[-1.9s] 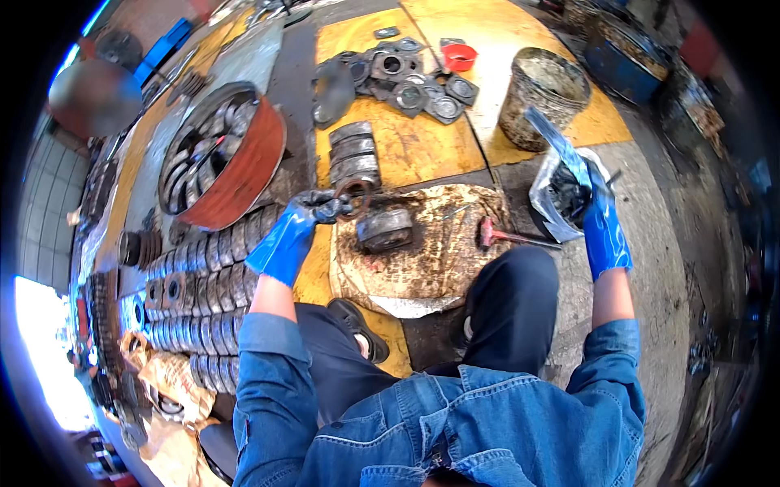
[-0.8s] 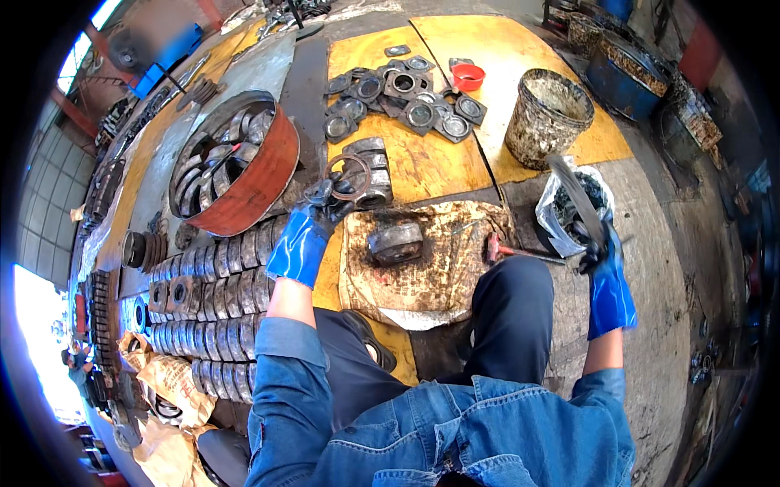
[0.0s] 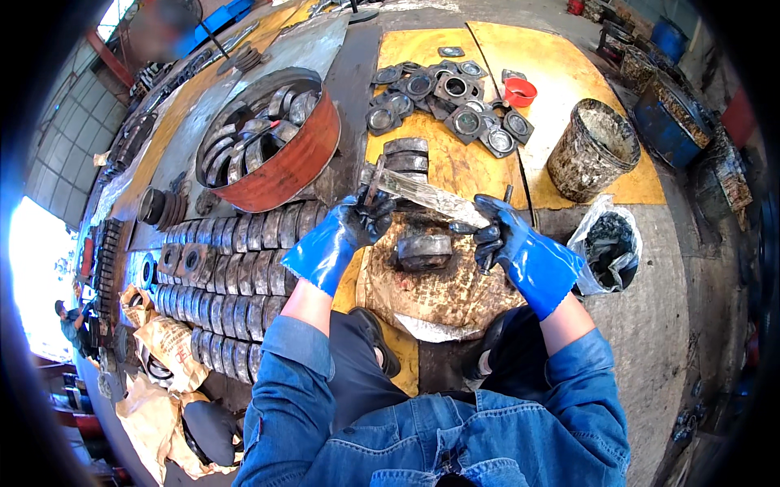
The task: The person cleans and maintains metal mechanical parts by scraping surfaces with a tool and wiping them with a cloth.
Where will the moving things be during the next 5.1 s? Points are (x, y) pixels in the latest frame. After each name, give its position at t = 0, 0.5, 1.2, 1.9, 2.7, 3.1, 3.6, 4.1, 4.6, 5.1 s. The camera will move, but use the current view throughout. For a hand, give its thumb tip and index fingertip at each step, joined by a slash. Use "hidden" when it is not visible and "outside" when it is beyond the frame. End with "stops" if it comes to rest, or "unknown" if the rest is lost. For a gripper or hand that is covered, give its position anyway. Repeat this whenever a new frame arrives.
thin metal ring: (375, 180) (398, 174) (372, 182) (379, 217) (382, 210) (377, 222) (381, 244) (382, 246) (381, 248) (380, 227)
flat metal scraper: (433, 198) (452, 189) (443, 195) (409, 212) (404, 237) (414, 226) (412, 240) (415, 241) (427, 232) (437, 220)
left hand: (360, 184)/(371, 188) (373, 185)/(383, 178) (366, 194)/(366, 187) (371, 219)/(367, 211) (376, 214)/(365, 210) (355, 220)/(352, 212) (368, 239)/(369, 223) (370, 242)/(371, 229) (372, 238)/(370, 230) (373, 221)/(371, 217)
right hand: (497, 199)/(483, 194) (489, 189)/(476, 189) (467, 214)/(461, 204) (436, 250)/(432, 237) (427, 246)/(419, 229) (451, 254)/(445, 233) (452, 268)/(439, 247) (461, 265)/(447, 241) (459, 237)/(464, 244) (475, 225)/(470, 229)

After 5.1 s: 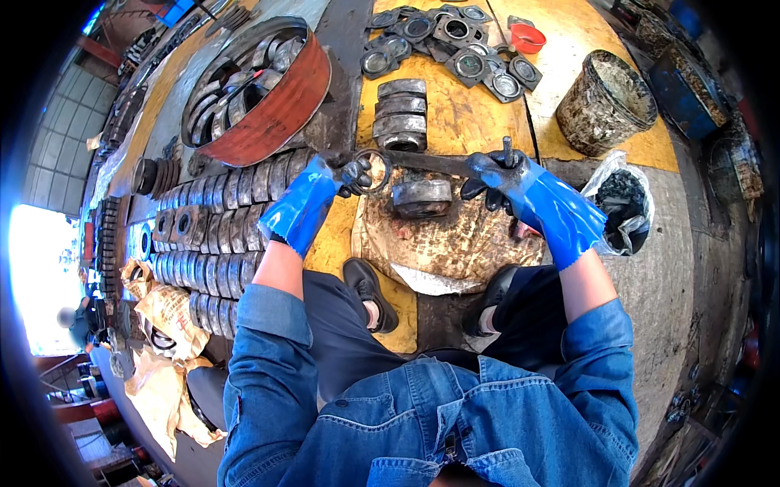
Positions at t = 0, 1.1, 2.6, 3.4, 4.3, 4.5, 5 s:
thin metal ring: (370, 172) (357, 113) (369, 115) (372, 111) (379, 128) (386, 138) (382, 185)
flat metal scraper: (433, 163) (429, 161) (596, 255) (495, 137) (440, 154) (446, 163) (438, 199)
left hand: (362, 165)/(361, 161) (351, 129)/(347, 117) (337, 153)/(343, 140) (360, 118)/(366, 114) (380, 161)/(382, 140) (388, 168)/(389, 156) (363, 172)/(372, 177)
right hand: (476, 169)/(471, 173) (462, 158)/(438, 165) (595, 259)/(600, 254) (553, 166)/(540, 154) (471, 157)/(453, 158) (479, 161)/(463, 165) (492, 221)/(466, 196)

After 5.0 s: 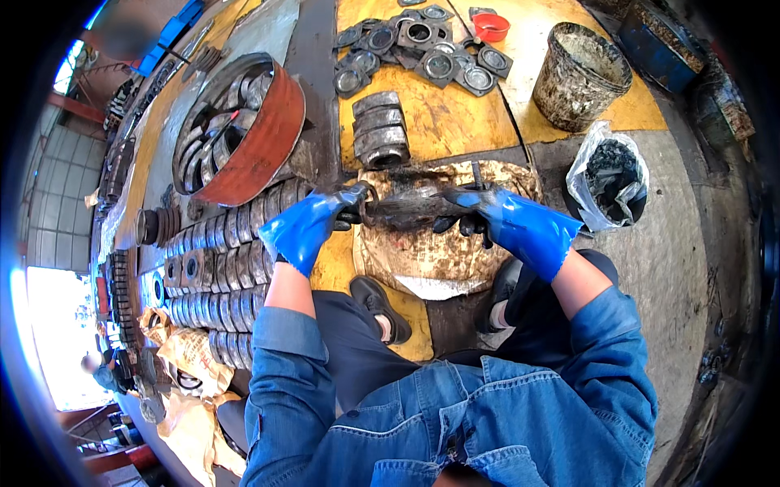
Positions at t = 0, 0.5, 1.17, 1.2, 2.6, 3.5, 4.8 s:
thin metal ring: (367, 203) (360, 204) (357, 198) (356, 196) (331, 149) (359, 171) (379, 163)
flat metal scraper: (420, 208) (407, 187) (401, 184) (402, 183) (403, 182) (589, 219) (573, 59)
left hand: (346, 194)/(356, 198) (331, 208)/(330, 218) (329, 211)/(320, 211) (329, 212)/(320, 211) (318, 155)/(316, 153) (352, 170)/(350, 162) (386, 158)/(393, 151)
right hand: (478, 219)/(447, 199) (449, 191)/(443, 186) (441, 192)/(446, 195) (442, 190)/(449, 194) (443, 175)/(438, 184) (585, 239)/(590, 233) (610, 71)/(597, 76)

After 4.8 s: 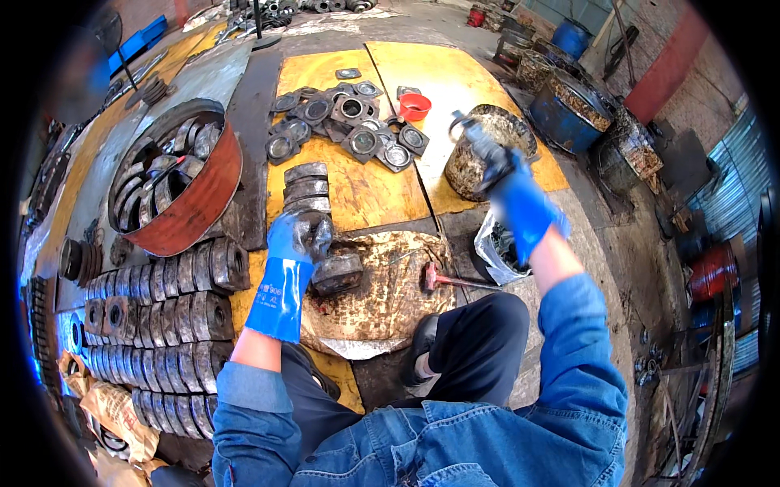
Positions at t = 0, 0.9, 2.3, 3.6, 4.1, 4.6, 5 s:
flat metal scraper: (479, 140) (375, 276) (330, 302) (377, 298) (377, 253) (330, 239) (335, 233)
left hand: (320, 225)/(326, 220) (284, 250)/(277, 244) (276, 257)/(266, 251) (299, 253)/(283, 246) (287, 265)/(277, 261) (328, 288)/(336, 285) (343, 279)/(348, 276)
right hand: (509, 147)/(498, 152) (396, 276)/(395, 280) (347, 320)/(339, 303) (386, 302)/(384, 297) (398, 268)/(399, 266) (346, 251)/(346, 245) (329, 271)/(327, 262)

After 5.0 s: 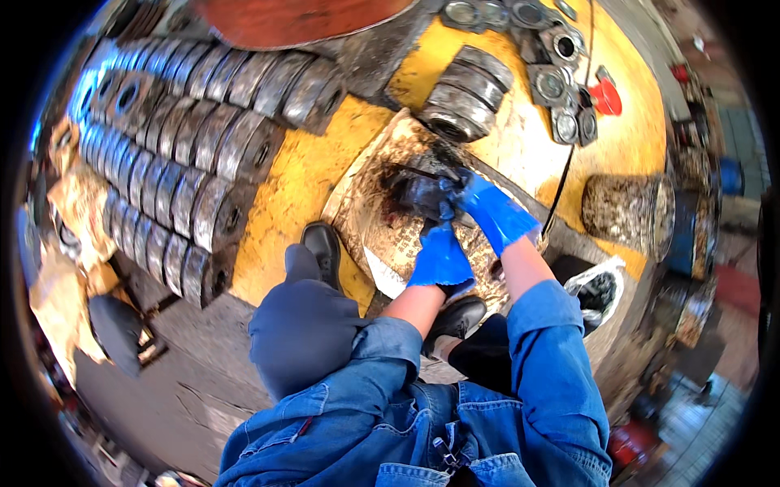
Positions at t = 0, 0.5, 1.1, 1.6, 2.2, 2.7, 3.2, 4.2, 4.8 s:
flat metal scraper: (493, 171) (504, 169) (515, 166) (462, 162) (395, 168) (397, 174) (399, 174) (410, 179) (392, 171)
square metal bearing housing: (427, 192) (471, 202) (419, 186) (405, 186) stops
thin green wire rod: hidden hidden hidden hidden (494, 223) (491, 222) (517, 215) (424, 189) (428, 191)
left hand: (456, 220)/(460, 216) (475, 204)/(466, 194) (479, 193)/(480, 188) (461, 117)/(467, 144) (362, 174)/(353, 175) (372, 182)/(365, 179) (372, 180)/(368, 172) (384, 189)/(387, 179) (378, 170)/(367, 161)
right hand: (443, 192)/(445, 177) (492, 208)/(495, 210) (521, 192)/(521, 185) (499, 190)/(496, 162) (516, 258)/(522, 257) (513, 246)/(521, 247) (539, 242)/(532, 237) (458, 214)/(450, 214) (464, 218)/(455, 216)

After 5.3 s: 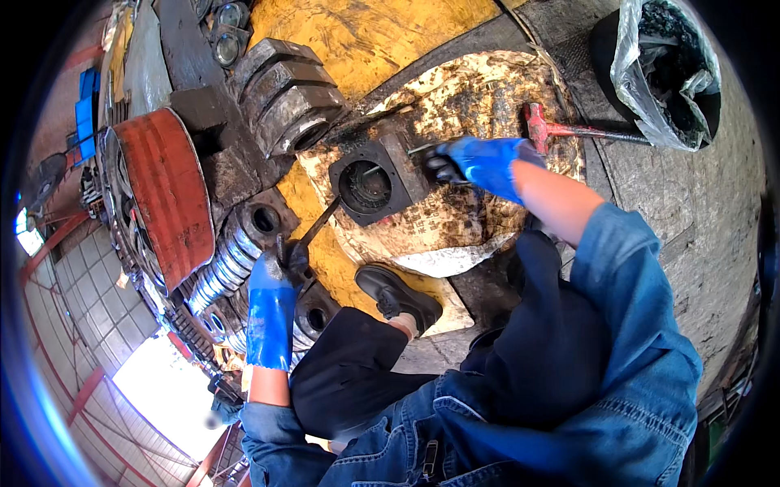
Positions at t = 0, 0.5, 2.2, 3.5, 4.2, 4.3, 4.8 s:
flat metal scraper: (317, 225) (317, 222) (317, 227) (321, 220) (428, 98) (439, 87) (448, 184)
thin green wire rod: (405, 155) (438, 143) (408, 181) (486, 122) (504, 96) stops
left hand: (298, 254)/(298, 252) (300, 250)/(299, 250) (298, 253)/(299, 257) (287, 250)/(287, 239) (438, 180)/(430, 146) (401, 176)/(391, 149) (353, 208)/(363, 214)
right hand: (445, 146)/(436, 154) (451, 145)/(444, 154) (440, 172)/(437, 185) (520, 124)/(523, 122) (440, 144)/(421, 134) (475, 140)/(456, 131) (486, 200)/(474, 187)

